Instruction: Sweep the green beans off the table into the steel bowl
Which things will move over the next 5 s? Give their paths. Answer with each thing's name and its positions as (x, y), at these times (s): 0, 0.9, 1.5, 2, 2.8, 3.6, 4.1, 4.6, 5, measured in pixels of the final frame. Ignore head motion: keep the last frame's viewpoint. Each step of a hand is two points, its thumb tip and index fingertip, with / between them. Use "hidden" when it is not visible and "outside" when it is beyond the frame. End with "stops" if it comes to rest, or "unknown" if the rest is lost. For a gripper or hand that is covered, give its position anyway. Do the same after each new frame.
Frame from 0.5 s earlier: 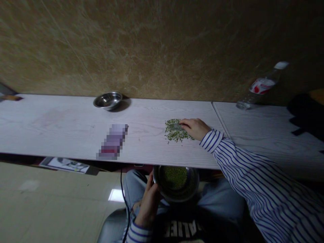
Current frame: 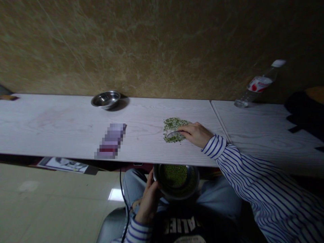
small flat translucent scraper: (174, 134) (181, 143) (187, 145) (192, 143) (189, 147) (187, 150) (192, 144) (193, 144) (193, 141)
right hand: (181, 132)/(176, 132) (188, 142)/(183, 141) (195, 144)/(190, 143) (201, 144)/(195, 143) (198, 146)/(192, 145) (197, 149)/(192, 148) (201, 143)/(196, 142) (204, 144)/(198, 142) (202, 141)/(196, 139)

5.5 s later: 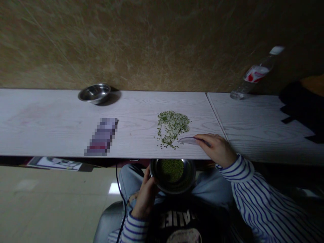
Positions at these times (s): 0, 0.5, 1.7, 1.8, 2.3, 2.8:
small flat translucent scraper: (188, 140) (184, 140) (184, 139) (187, 139) (185, 146) (180, 142)
left hand: (158, 177)/(154, 162) (159, 176)/(155, 162) (158, 175)/(154, 162) (158, 176)/(153, 162) (154, 179)/(149, 164) (150, 179)/(148, 163)
right hand: (199, 139)/(193, 138) (194, 139)/(188, 138) (194, 138)/(188, 136) (196, 139)/(190, 137) (195, 146)/(190, 144) (189, 142)/(184, 140)

